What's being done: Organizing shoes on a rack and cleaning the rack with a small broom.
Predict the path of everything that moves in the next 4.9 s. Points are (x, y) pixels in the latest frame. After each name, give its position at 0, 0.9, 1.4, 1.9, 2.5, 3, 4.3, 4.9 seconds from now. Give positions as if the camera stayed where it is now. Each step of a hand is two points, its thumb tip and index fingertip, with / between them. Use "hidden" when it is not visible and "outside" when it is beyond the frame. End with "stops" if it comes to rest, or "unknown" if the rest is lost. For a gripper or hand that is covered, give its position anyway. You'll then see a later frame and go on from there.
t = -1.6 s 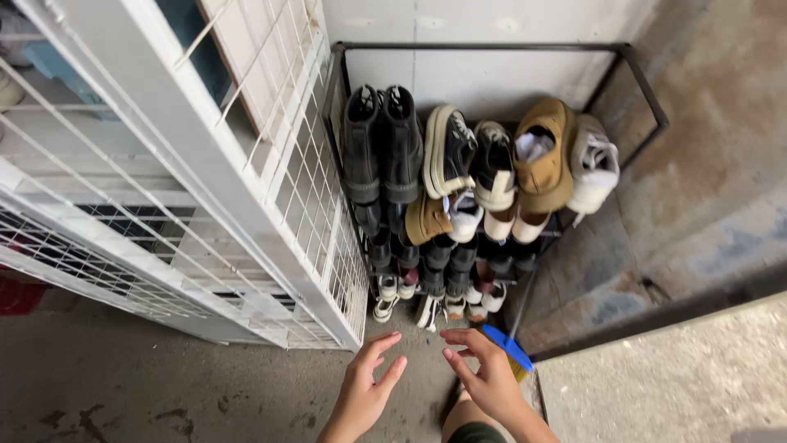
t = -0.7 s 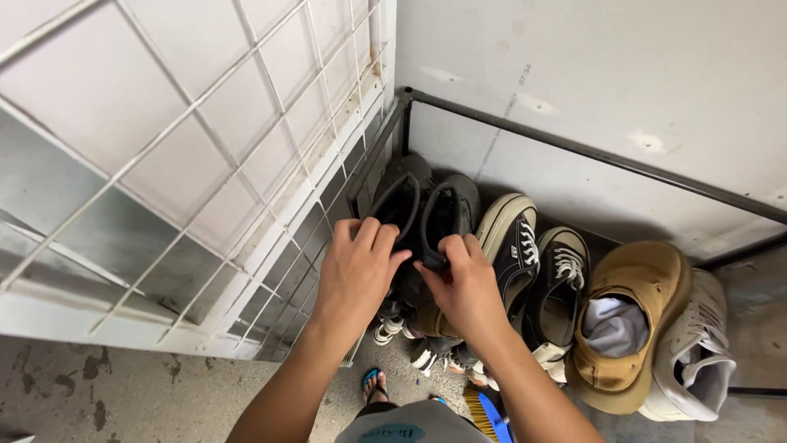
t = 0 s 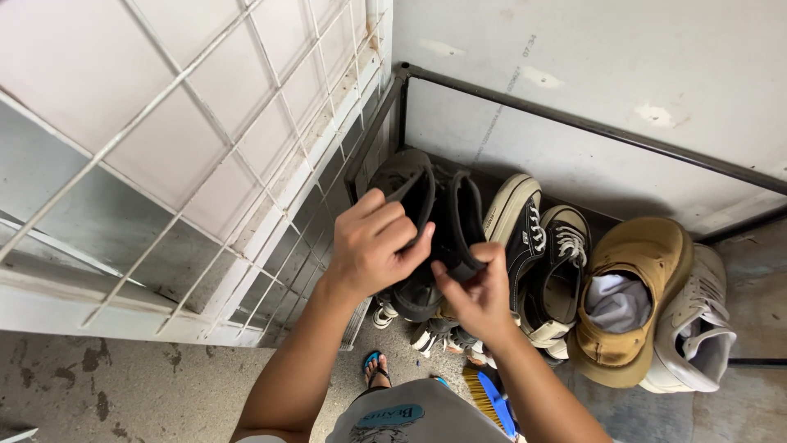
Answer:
dark lace-up ankle boot: (403, 203) (289, 370) outside outside outside (64, 370) (163, 297) (163, 297)
dark lace-up ankle boot: (457, 228) (368, 353) outside outside outside (95, 360) (173, 285) (173, 285)
left hand: (429, 225)/(398, 244) (299, 425)/outside outside outside outside (57, 398)/(56, 386) (147, 348)/(149, 332) (137, 382)/(147, 356)
right hand: (439, 270)/(469, 262) (368, 406)/(389, 408) outside outside outside/(107, 442) (91, 386)/(94, 372) (171, 337)/(173, 322) (180, 373)/(195, 351)

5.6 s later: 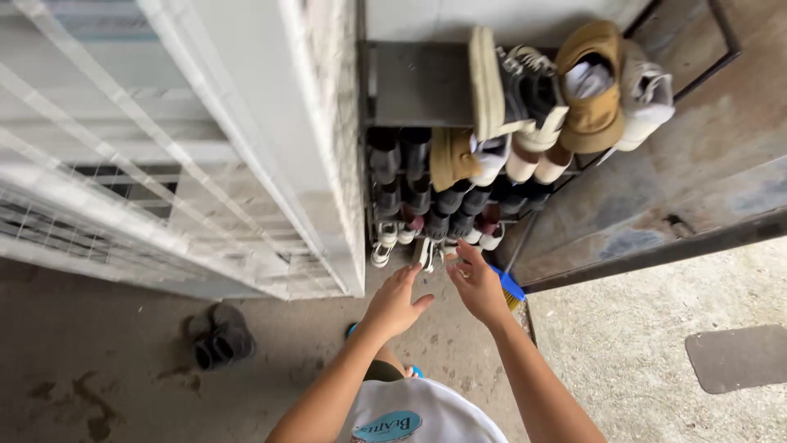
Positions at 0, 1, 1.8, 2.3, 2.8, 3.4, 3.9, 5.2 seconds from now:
black canvas sneaker with white laces: (496, 84) (449, 88) (402, 238) (316, 418) (320, 423) (287, 388) (275, 356) (275, 356)
black canvas sneaker with white laces: (537, 96) (509, 85) (443, 196) (349, 369) (346, 390) (313, 361) (302, 353) (302, 353)
left hand: (431, 298)/(415, 263) (474, 133)/(474, 122) (460, 273)/(443, 276) (362, 419)/(343, 430) (352, 429)/(330, 418) (309, 397)/(297, 386) (330, 404)/(316, 389) (423, 325)/(411, 289)
right hand: (449, 268)/(461, 240) (524, 136)/(524, 119) (488, 241)/(479, 215) (375, 383)/(352, 369) (357, 393)/(348, 389) (322, 363)/(315, 358) (338, 374)/(327, 375) (420, 313)/(414, 282)

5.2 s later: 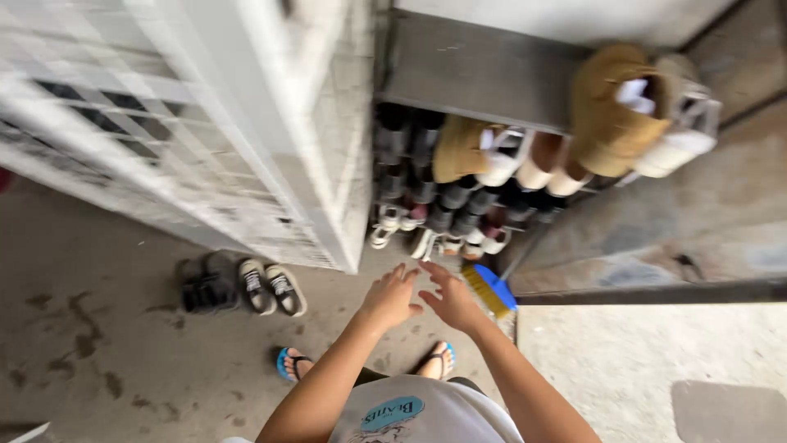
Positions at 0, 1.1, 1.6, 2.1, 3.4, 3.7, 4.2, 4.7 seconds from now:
tan shoe with sock inside: hidden (563, 120) (427, 206) outside (189, 377) (183, 347) (137, 299) (137, 299)
white lace-up sneaker: hidden (645, 110) (472, 130) (247, 406) (205, 349) (196, 321) (158, 283) (158, 283)
left hand: (419, 312)/(414, 270) (575, 182)/(583, 153) (494, 275)/(460, 244) outside (166, 387)/(163, 381) (156, 357)/(156, 352) (194, 390)/(187, 378) (192, 410)/(190, 391)
right hand: (421, 298)/(420, 262) (626, 169)/(639, 142) (521, 216)/(525, 199) outside/(225, 435) (197, 357)/(197, 350) (182, 334)/(181, 328) (210, 366)/(209, 361) (220, 375)/(220, 359)

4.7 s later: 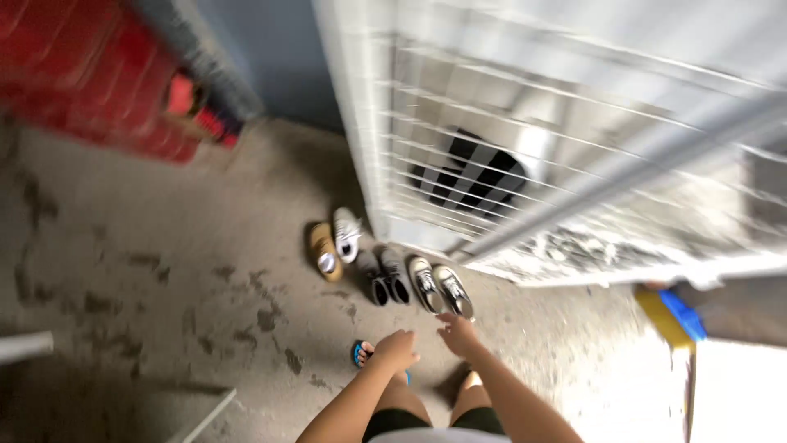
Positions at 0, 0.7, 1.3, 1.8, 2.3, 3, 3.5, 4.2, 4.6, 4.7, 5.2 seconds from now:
pair of black strap shoes: (689, 135) (689, 135) (689, 135) (720, 141) (747, 149) (635, 276) (465, 412) (360, 403) (320, 365) (311, 352) (274, 303)
tan shoe with sock inside: (775, 156) (775, 156) (775, 156) (762, 165) outside (687, 253) (505, 349) (398, 357) (359, 326) (350, 319) (308, 276)
left hand: (419, 353)/(413, 335) (655, 301)/(648, 270) (762, 149)/(771, 104) (737, 153)/(720, 140) (764, 202)/(742, 190) (664, 303)/(635, 297) (501, 421)/(479, 421) (397, 413)/(376, 406) (351, 378)/(340, 368) (341, 367)/(330, 359) (300, 311)/(289, 310)
right hand: (439, 327)/(436, 312) (647, 299)/(662, 281) outside outside outside (728, 276)/(728, 262) (525, 363)/(528, 351) (405, 372)/(400, 361) (369, 344)/(363, 330) (357, 335)/(350, 323) (316, 287)/(309, 282)

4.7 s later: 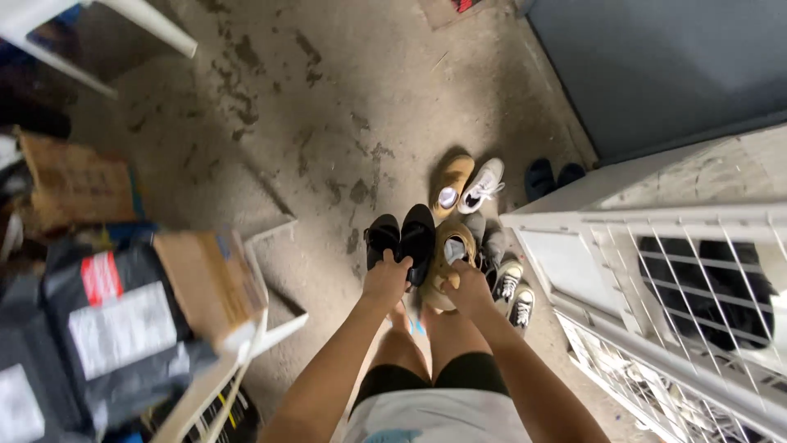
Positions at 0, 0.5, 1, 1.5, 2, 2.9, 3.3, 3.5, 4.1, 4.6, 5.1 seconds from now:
pair of black strap shoes: (401, 242) (403, 169) (393, 142) (422, 105) stops
tan shoe with sock inside: (450, 258) (444, 174) (425, 152) (444, 119) stops
left hand: (407, 283)/(406, 265) (412, 189)/(406, 176) (397, 156)/(393, 147) (431, 206)/(429, 197) (439, 267)/(445, 257) (541, 442)/(556, 426) outside outside outside outside outside
right hand: (447, 282)/(452, 265) (442, 189)/(442, 177) (426, 179)/(427, 178) (445, 205)/(449, 194) (442, 298)/(457, 291) (542, 432)/(556, 437) outside outside outside outside outside

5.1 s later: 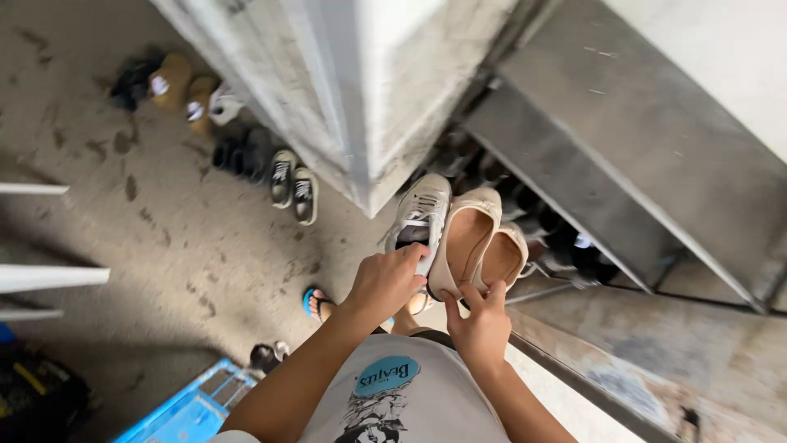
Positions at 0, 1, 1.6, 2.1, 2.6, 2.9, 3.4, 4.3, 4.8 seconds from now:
white lace-up sneaker: (418, 221) (59, 277) (110, 225) (131, 216) (110, 192) (110, 192) (110, 192) (110, 192) hidden
pair of cream ballet flats: (481, 250) (118, 246) (151, 202) (135, 182) (148, 172) (148, 172) (148, 172) (148, 172) hidden
left hand: (426, 280)/(421, 253) (128, 297)/(109, 283) (151, 244)/(144, 237) (170, 241)/(164, 235) (166, 255)/(163, 244) (167, 265)/(167, 252) (246, 279)/(253, 265) (419, 220)/(427, 200) (451, 170)/(460, 146)
right hand: (447, 291)/(461, 289) (153, 284)/(155, 267) (173, 232)/(179, 219) (173, 209)/(164, 204) (192, 241)/(183, 236) (191, 258)/(187, 237) (261, 285)/(276, 268) (422, 222)/(437, 213) (465, 188)/(478, 170)

